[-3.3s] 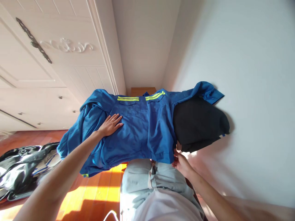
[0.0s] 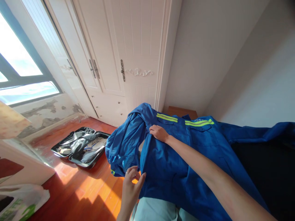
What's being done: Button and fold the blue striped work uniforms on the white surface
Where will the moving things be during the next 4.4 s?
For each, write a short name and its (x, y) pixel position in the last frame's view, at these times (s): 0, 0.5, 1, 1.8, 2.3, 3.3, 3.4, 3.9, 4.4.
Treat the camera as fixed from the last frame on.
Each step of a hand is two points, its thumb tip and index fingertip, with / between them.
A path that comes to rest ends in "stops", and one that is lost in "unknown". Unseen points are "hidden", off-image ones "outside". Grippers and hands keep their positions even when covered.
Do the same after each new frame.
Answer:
blue work jacket with yellow reflective stripes: (182, 157) (183, 157) (183, 158) (180, 157) (180, 159) (176, 145) stops
left hand: (144, 172)/(140, 180) (146, 172)/(147, 177) (142, 181)/(137, 188) (140, 182)/(137, 181) (134, 187)/(130, 188) (174, 114)/(173, 108) unknown
right hand: (151, 133)/(150, 135) (149, 135)/(145, 136) (148, 133)/(147, 135) (181, 136)/(180, 131) (186, 141)/(184, 133) (185, 117)/(186, 110) (185, 118)/(184, 114) (186, 112)/(184, 115) (180, 116)/(184, 122)

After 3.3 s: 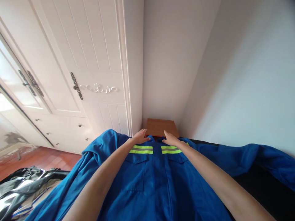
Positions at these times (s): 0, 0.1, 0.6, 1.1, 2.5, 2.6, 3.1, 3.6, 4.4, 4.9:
blue work jacket with yellow reflective stripes: (157, 181) (157, 181) (157, 181) (158, 183) (160, 191) (159, 195) stops
right hand: (163, 140)/(163, 131) (162, 142)/(161, 135) (162, 136)/(161, 138) (157, 139)/(162, 144) (158, 144)/(160, 136) (160, 147)/(163, 140) (160, 153)/(165, 144) (244, 167)/(245, 154) (167, 216)/(164, 189) outside

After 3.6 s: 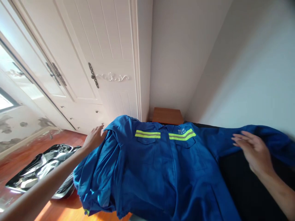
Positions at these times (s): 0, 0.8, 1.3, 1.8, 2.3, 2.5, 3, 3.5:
blue work jacket with yellow reflective stripes: (165, 167) (165, 167) (165, 167) (165, 167) (168, 181) (167, 176) (168, 183) (164, 173)
left hand: (108, 130)/(106, 125) (158, 151)/(155, 141) (175, 177)/(174, 158) (172, 175)/(171, 158) (170, 174)/(171, 158) (170, 174)/(171, 158) (172, 174)/(169, 159) (171, 219)/(165, 209)
right hand: (234, 137)/(239, 129) (170, 169)/(169, 155) (185, 211)/(180, 182) outside/(239, 213) outside outside outside (173, 169)/(161, 161)

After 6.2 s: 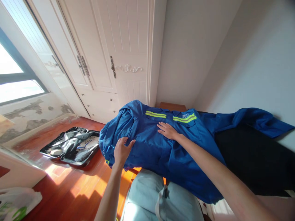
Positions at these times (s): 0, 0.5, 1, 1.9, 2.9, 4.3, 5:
blue work jacket with yellow reflective stripes: (164, 146) (165, 147) (165, 146) hidden (167, 141) (166, 143) (168, 140)
left hand: (133, 141)/(128, 140) (125, 134)/(122, 139) (142, 132)/(140, 126) (186, 129)/(181, 122) unknown
right hand: (158, 131)/(157, 125) (158, 131)/(156, 126) (165, 132)/(164, 122) unknown

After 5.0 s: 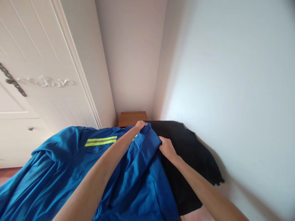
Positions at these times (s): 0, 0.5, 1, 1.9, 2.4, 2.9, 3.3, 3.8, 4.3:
blue work jacket with yellow reflective stripes: (118, 178) (118, 176) (119, 176) (121, 173) (124, 170) (117, 178) (117, 178) (112, 185) (113, 185)
left hand: (148, 123)/(148, 123) (148, 123)/(147, 125) (149, 121)/(147, 124) (150, 125)/(149, 125) (150, 117)/(150, 119) (125, 128)/(124, 130) (102, 187)/(97, 179) (92, 212)/(94, 213) outside
right hand: (160, 144)/(154, 140) (164, 148)/(155, 139) (166, 150)/(155, 140) (156, 139)/(156, 138) (156, 135)/(157, 134) (152, 138)/(149, 131) (136, 165)/(131, 159) (125, 204)/(127, 205) (115, 219)/outside

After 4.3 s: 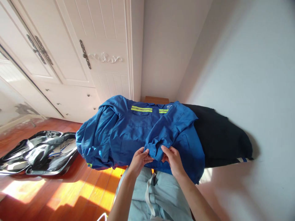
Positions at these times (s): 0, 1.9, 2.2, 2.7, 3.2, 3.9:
right hand: (161, 147)/(162, 154) (190, 116)/(191, 119) (200, 121)/(197, 115) (196, 124)/(196, 127) (200, 116)/(192, 107) (179, 115)/(180, 111)

